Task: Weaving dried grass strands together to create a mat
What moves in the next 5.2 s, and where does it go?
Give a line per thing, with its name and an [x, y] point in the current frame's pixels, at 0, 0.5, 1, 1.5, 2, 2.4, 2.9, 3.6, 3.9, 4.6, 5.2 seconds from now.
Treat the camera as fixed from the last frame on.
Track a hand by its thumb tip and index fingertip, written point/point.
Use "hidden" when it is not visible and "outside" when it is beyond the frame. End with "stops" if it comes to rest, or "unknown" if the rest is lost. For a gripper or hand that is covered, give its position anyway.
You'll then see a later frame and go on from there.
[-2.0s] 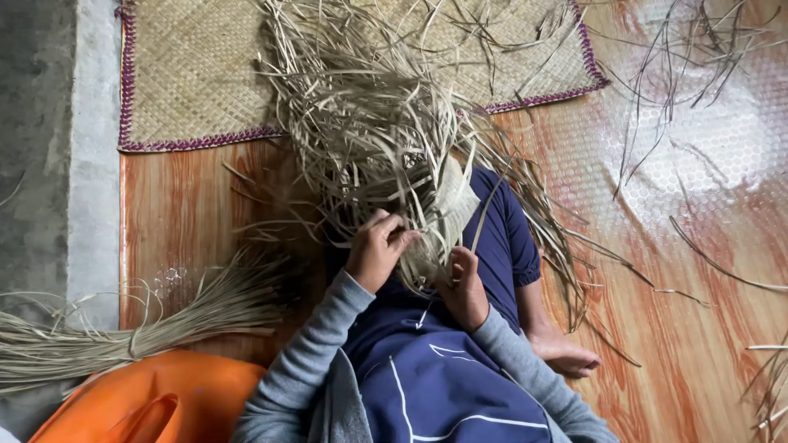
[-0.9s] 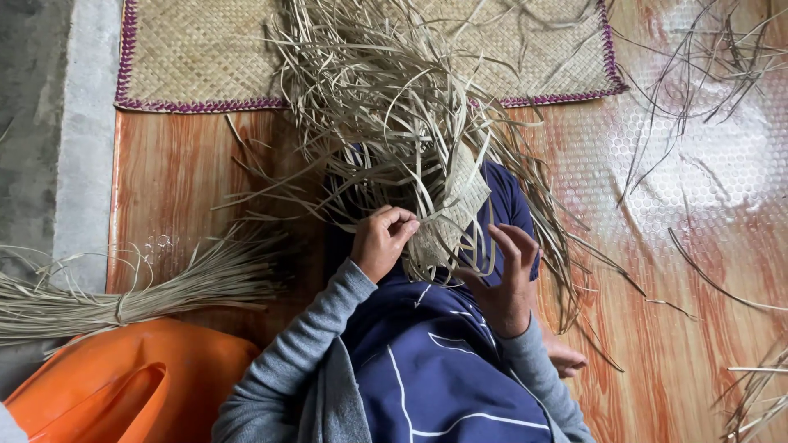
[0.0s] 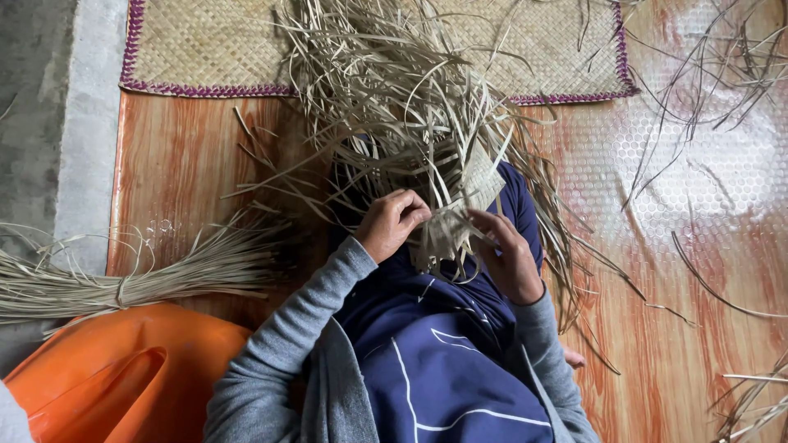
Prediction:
partly woven grass mat with loose strands: [458, 199] [465, 194] [465, 193] [467, 197] [471, 200] [468, 204] [443, 199] [440, 216] [454, 218] stops
left hand: [431, 212]/[427, 212] [451, 193]/[448, 191] [445, 195]/[442, 198] [441, 214]/[440, 221] [425, 80]/[408, 125] [405, 28]/[378, 10] [414, 218]/[407, 221] [405, 238]/[403, 241] [422, 237]/[421, 241] [430, 235]/[435, 236] [429, 233]/[431, 230]
right hand: [472, 238]/[470, 210] [463, 224]/[471, 193] [461, 222]/[476, 195] [463, 240]/[479, 213] [446, 260]/[459, 230] [443, 252]/[453, 220] [420, 250]/[433, 227] [423, 270]/[440, 241] [443, 271]/[461, 243] [434, 261]/[444, 255] [463, 230]/[463, 227]

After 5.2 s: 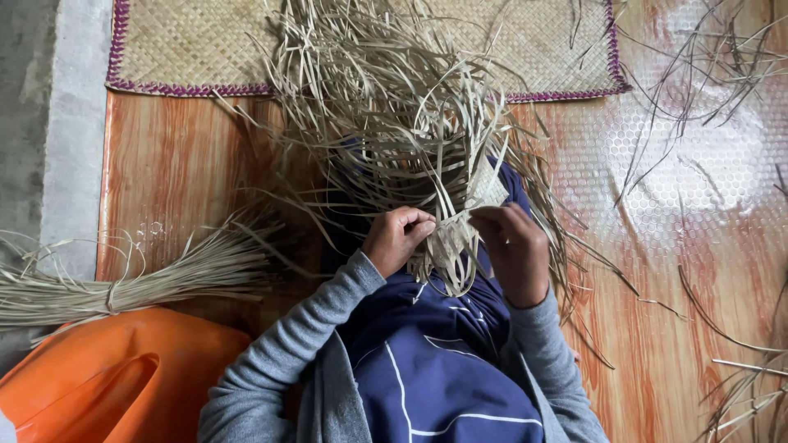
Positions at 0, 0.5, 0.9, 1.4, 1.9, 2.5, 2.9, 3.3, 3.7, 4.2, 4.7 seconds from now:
left hand: [435, 223]/[436, 220] [424, 219]/[432, 217] [427, 220]/[438, 214] [432, 215]/[439, 210] [445, 213]/[445, 213] [432, 230]/[432, 225] [429, 223]/[429, 223] [418, 219]/[417, 221] [427, 219]/[427, 221] [438, 216]/[446, 213] [445, 213]/[449, 207]
right hand: [471, 218]/[471, 215] [503, 218]/[510, 217] [466, 229]/[467, 225] [453, 234]/[460, 236] [461, 237]/[466, 236] [438, 211]/[446, 204] [466, 230]/[462, 227] [424, 247]/[432, 238] [431, 241]/[442, 232] [450, 244]/[451, 243] [459, 224]/[462, 228]

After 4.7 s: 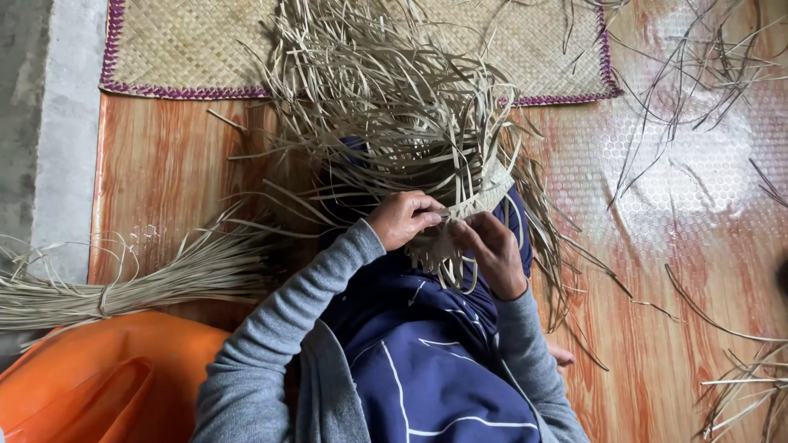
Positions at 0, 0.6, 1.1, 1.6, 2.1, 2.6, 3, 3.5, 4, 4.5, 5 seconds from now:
left hand: [441, 216]/[445, 211] [414, 201]/[413, 200] [429, 215]/[429, 214] [428, 211]/[427, 218] [434, 212]/[435, 216] [431, 218]/[429, 223] [430, 216]/[426, 203] [432, 209]/[430, 205] [434, 206]/[421, 215] [433, 211]/[432, 210] [427, 210]/[423, 212]
right hand: [455, 227]/[459, 231] [483, 216]/[482, 222] [434, 242]/[443, 241] [431, 245]/[435, 245] [450, 237]/[448, 234] [751, 13]/[730, 70] [438, 215]/[438, 206] [438, 209]/[442, 194] [402, 384]/[366, 386] [414, 238]/[414, 232] [569, 259]/[568, 260]

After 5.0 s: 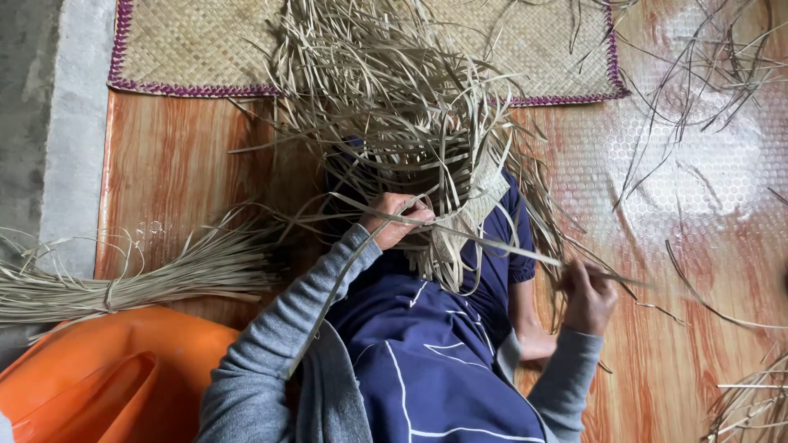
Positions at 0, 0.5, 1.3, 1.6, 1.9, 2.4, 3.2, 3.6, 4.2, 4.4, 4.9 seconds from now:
partly woven grass mat with loose strands: [461, 203] [465, 209] [458, 200] [460, 201] [456, 191] [445, 193] [463, 198] [465, 203] stops
left hand: [431, 210]/[427, 212] [443, 220]/[431, 222] [431, 213]/[423, 209] [419, 219]/[413, 213] [411, 212]/[407, 201] [400, 209]/[407, 206] [432, 242]/[437, 241] [439, 232]/[442, 232] stops
right hand: [573, 261]/[573, 262] [548, 245]/[562, 237] [452, 237]/[455, 223] [455, 234]/[456, 222] [448, 207]/[447, 194] [502, 142]/[503, 122] [435, 220]/[440, 213] [445, 240]/[460, 246] [442, 255]/[447, 249] [446, 251]/[454, 252] [453, 218]/[463, 221]

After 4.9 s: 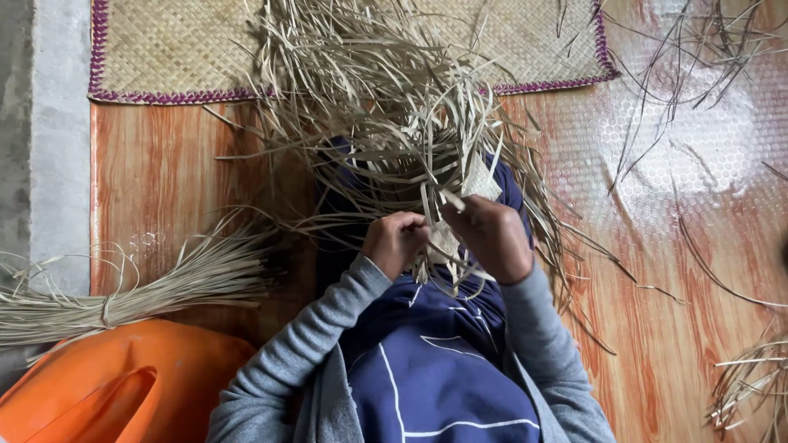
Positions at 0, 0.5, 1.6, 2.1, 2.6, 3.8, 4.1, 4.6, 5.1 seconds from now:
left hand: [430, 232]/[431, 228] [428, 224]/[429, 223] [434, 223]/[428, 220] [437, 217]/[427, 222] [433, 218]/[431, 219] [439, 211]/[434, 210] [441, 213]/[440, 209] [444, 214]/[439, 217] [451, 216]/[445, 216]
right hand: [446, 214]/[457, 216] [435, 247]/[446, 241] [452, 214]/[457, 211] [439, 247]/[451, 241] [441, 236]/[453, 234] [446, 223]/[468, 219] [444, 216]/[465, 220] [470, 226]/[481, 228] [454, 220]/[467, 232]

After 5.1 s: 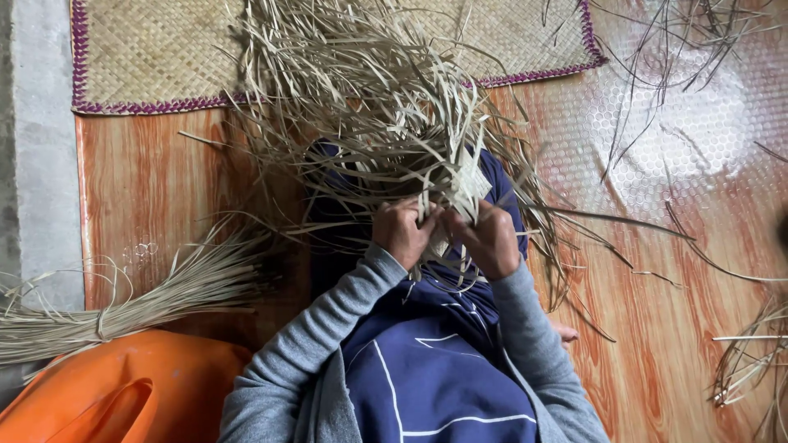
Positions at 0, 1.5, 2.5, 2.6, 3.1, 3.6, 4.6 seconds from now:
left hand: [441, 212]/[436, 212] [436, 206]/[430, 206] [444, 209]/[434, 203] [450, 209]/[440, 204] [448, 209]/[443, 209] [382, 111]/[377, 103] [361, 221]/[364, 225]
right hand: [444, 216]/[458, 227] [751, 320]/outside [448, 220]/[450, 202] [466, 234]/[470, 221] [442, 252]/[463, 205] [437, 256]/[446, 204] [420, 246]/[432, 205]

